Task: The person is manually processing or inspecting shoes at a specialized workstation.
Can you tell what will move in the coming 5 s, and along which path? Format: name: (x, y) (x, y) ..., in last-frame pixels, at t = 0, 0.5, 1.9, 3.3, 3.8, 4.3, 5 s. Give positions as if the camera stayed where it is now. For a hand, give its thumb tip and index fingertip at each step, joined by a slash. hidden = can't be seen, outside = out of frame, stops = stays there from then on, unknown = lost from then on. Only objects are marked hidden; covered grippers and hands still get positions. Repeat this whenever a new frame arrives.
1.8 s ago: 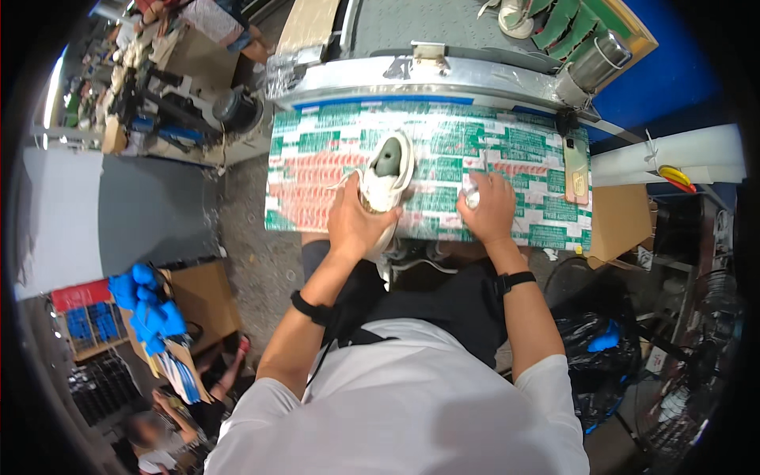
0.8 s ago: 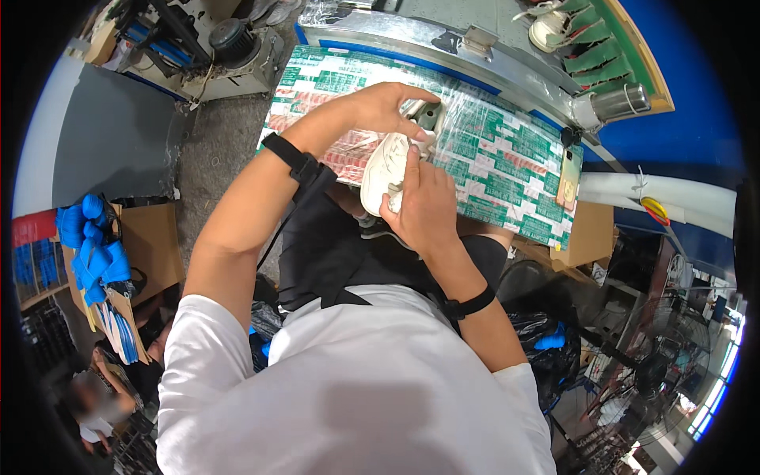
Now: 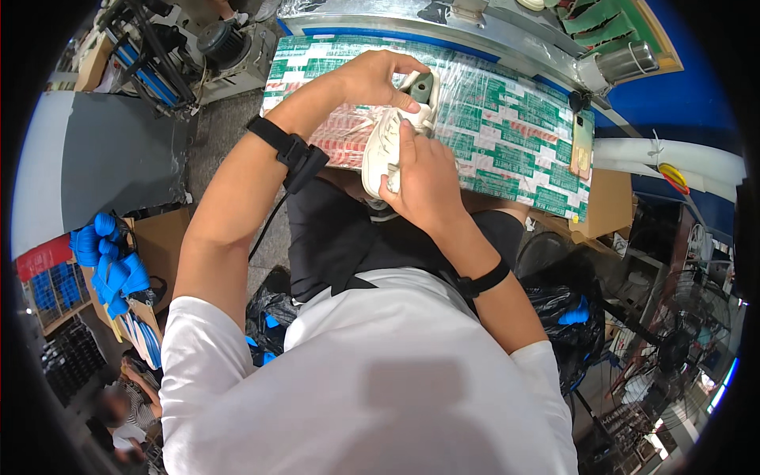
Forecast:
white lace-up sneaker: (395, 134) (396, 138) (394, 139) (396, 138) (396, 138) (368, 122) outside
white-handled metal lace hook: (395, 176) (413, 157) (417, 184) (397, 184) (404, 167) (432, 167) (476, 160)
left hand: (412, 110)/(427, 72) (411, 108)/(425, 75) (426, 122)/(434, 73) (429, 121)/(433, 72) (428, 122)/(432, 73) (353, 83)/(353, 68) outside
right hand: (387, 176)/(406, 122) (391, 161)/(401, 137) (400, 187)/(425, 130) (383, 190)/(404, 134) (385, 174)/(402, 134) (418, 171)/(435, 139) (463, 156)/(475, 138)

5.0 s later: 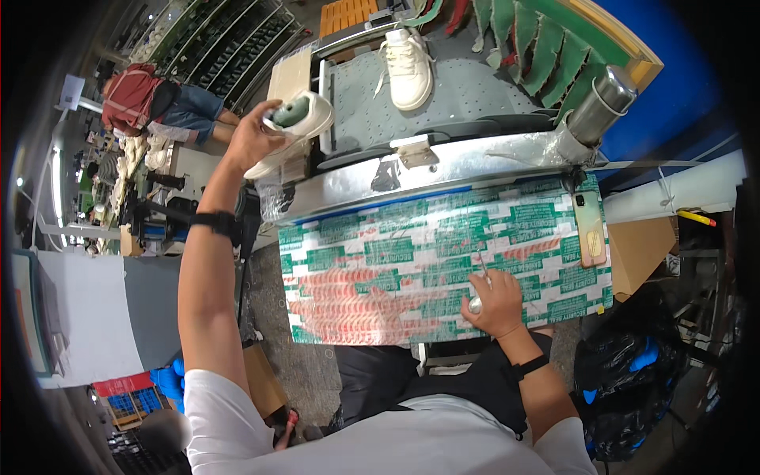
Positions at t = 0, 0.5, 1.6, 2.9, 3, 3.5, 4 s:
white lace-up sneaker: (406, 69) (401, 68) (411, 304) (407, 314) (406, 309) (405, 316) (401, 319)
white-handled metal lace hook: (477, 298) (468, 305) (494, 306) (429, 349) (413, 346) (450, 336) (449, 367)
left hand: (284, 147)/(276, 110) (404, 76)/(382, 74) (405, 310)/(385, 285) (414, 276)/(405, 234) (415, 276)/(406, 233) (415, 282)/(404, 236) (415, 277)/(400, 241)
right hand: (465, 298)/(471, 277) (460, 306)/(465, 288) (475, 311)/(496, 274) (415, 353)/(417, 308) (403, 354)/(402, 310) (431, 346)/(438, 300) (441, 368)/(442, 324)

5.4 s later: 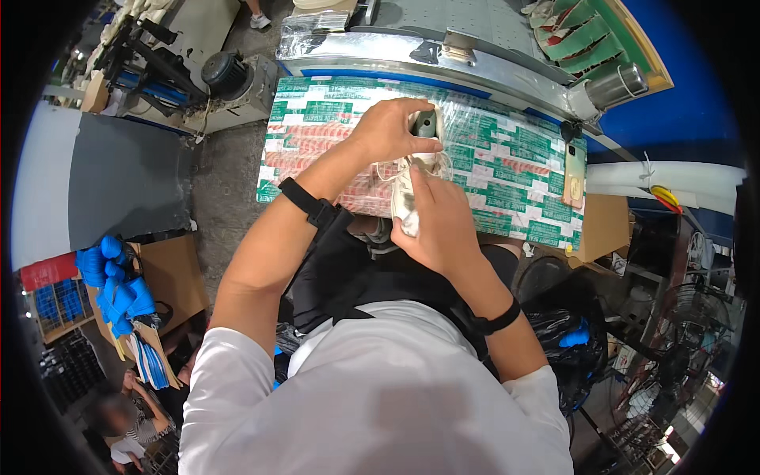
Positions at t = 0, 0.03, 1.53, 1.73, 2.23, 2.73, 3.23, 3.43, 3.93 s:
white lace-up sneaker: (414, 169) (414, 168) (367, 150) (340, 64) outside (305, 12) stops
white lace-up sneaker: hidden hidden (543, 24) (543, 24) (543, 24) (533, 22) (518, 5) (519, 1) (464, 42)
white-handled metal lace hook: (410, 216) (408, 216) (437, 191) (457, 192) (442, 193) (439, 202) (436, 209) (442, 207) (443, 196)
left hand: (435, 149)/(429, 109) (436, 149)/(429, 109) (379, 128)/(359, 105) (361, 65)/(352, 16) (339, 4)/outside (536, 39)/(504, 5) (498, 30)/(488, 2) (500, 21)/(488, 4) (407, 104)/(373, 58)
right hand: (399, 221)/(416, 168) (399, 220)/(415, 168) (424, 193)/(438, 161) (449, 190)/(464, 168) (440, 191)/(449, 174) (433, 204)/(439, 186) (432, 207)/(438, 189) (435, 203)/(442, 185) (436, 194)/(449, 168)

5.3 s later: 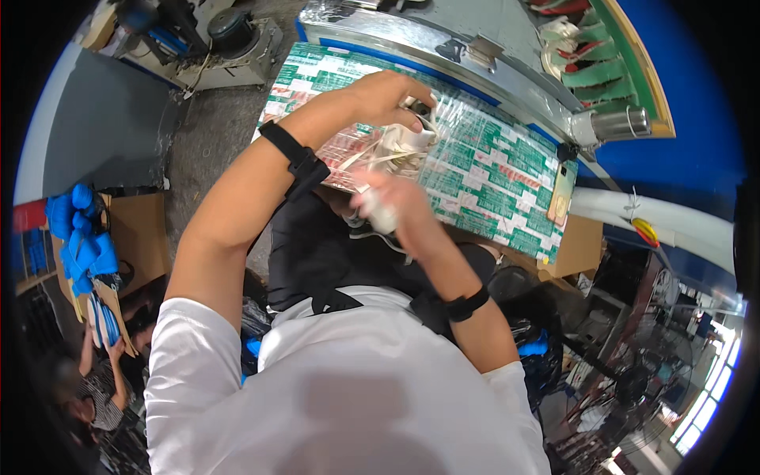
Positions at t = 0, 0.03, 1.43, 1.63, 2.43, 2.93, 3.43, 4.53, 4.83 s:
white lace-up sneaker: (398, 154) (398, 158) (405, 161) (407, 160) (403, 151) (399, 155) (364, 143) (379, 10) (350, 8)
white-handled metal lace hook: (380, 214) (360, 224) (428, 233) (424, 200) (399, 197) (425, 194) (387, 192) (456, 188) (453, 191)
left hand: (414, 130)/(433, 104) (410, 129)/(431, 103) (416, 133)/(431, 102) (419, 136)/(432, 104) (419, 138)/(431, 106) (416, 137)/(427, 104) (352, 116)/(342, 97) (378, 11)/outside (504, 26)/(481, 5)
right hand: (370, 203)/(367, 173) (358, 216)/(353, 183) (406, 238)/(425, 194) (407, 201)/(430, 165) (383, 199)/(410, 158) (424, 196)/(415, 169) (374, 192)/(388, 169) (446, 184)/(480, 155) (441, 185)/(473, 157)

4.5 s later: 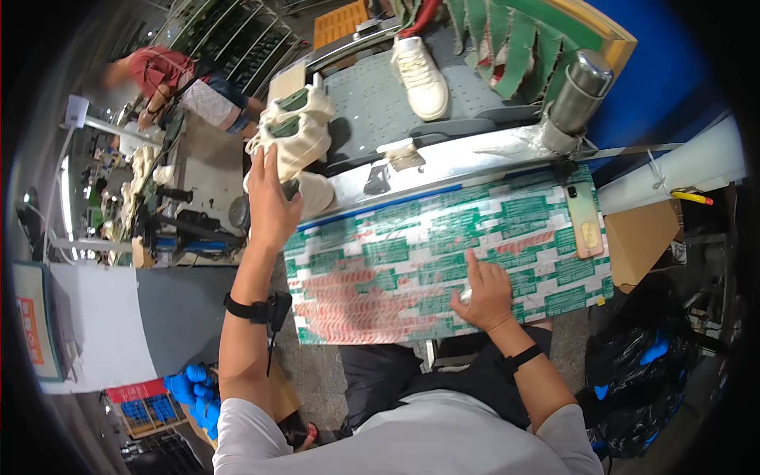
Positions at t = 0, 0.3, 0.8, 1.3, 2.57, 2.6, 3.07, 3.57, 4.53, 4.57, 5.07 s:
white lace-up sneaker: (299, 196) (281, 213) stops
white lace-up sneaker: (419, 77) (419, 77) (403, 70) (397, 289) (395, 305) (395, 307) (392, 308) (396, 309) (391, 308) stops
white-handled metal lace hook: (467, 292) (463, 299) (463, 298) (484, 272) (424, 339) (426, 334) (434, 356) (433, 332) (422, 326) (422, 331) (405, 341)
left hand: (301, 193)/(281, 144) (414, 92)/(386, 84) (386, 58)/(393, 69) (409, 296)/(365, 270) (399, 279)/(391, 244) (401, 280)/(392, 245) (399, 274)/(386, 247) (403, 274)/(391, 245) stops
right hand: (460, 291)/(472, 248) (454, 297)/(467, 254) (450, 297)/(464, 257) (464, 276)/(478, 244) (406, 348)/(407, 307) (410, 342)/(412, 301) (428, 359)/(429, 315) (418, 338)/(419, 295) (405, 340)/(410, 300) (403, 341)/(408, 300) (396, 344)/(392, 303)

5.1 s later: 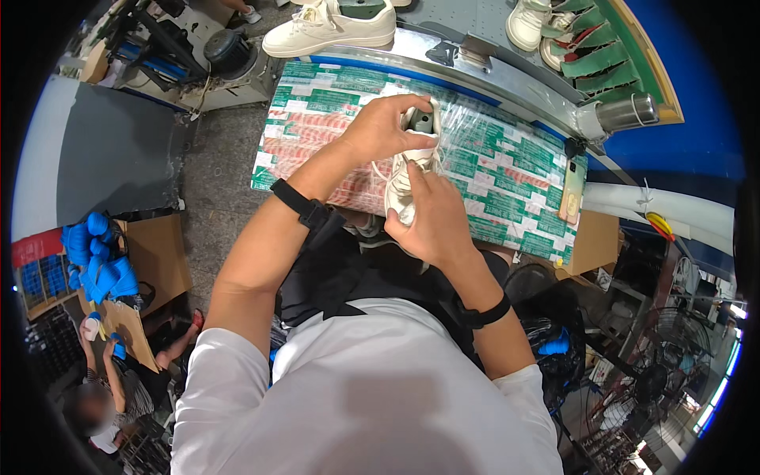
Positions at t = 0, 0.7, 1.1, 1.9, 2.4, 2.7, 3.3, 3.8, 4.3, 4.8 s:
white lace-up sneaker: (410, 166) (410, 155) (408, 164) (408, 166) (406, 164) (405, 162) (373, 143) (320, 77) stops
white lace-up sneaker: (527, 25) (527, 25) (527, 25) (527, 25) (527, 25) (527, 25) (527, 25) (527, 25) (530, 2) (558, 70)
white-handled metal lace hook: (406, 210) (407, 200) (411, 204) (421, 190) (421, 210) (451, 194) (418, 209) (470, 201) (468, 208) (467, 200)
left hand: (432, 143)/(427, 111) (433, 146)/(430, 111) (431, 146)/(428, 112) (431, 146)/(430, 111) (426, 142)/(427, 108) (423, 146)/(417, 104) (384, 143)/(368, 106) (437, 53)/(447, 31) (488, 9)/(473, 0) (443, 85)/(420, 52)
right hand: (393, 210)/(412, 163) (390, 204)/(403, 161) (398, 206)/(412, 160) (402, 201)/(412, 162) (406, 221)/(408, 178) (432, 206)/(445, 170) (403, 213)/(421, 181) (466, 197)/(481, 178) (458, 206)/(469, 187) (459, 197)/(471, 180)

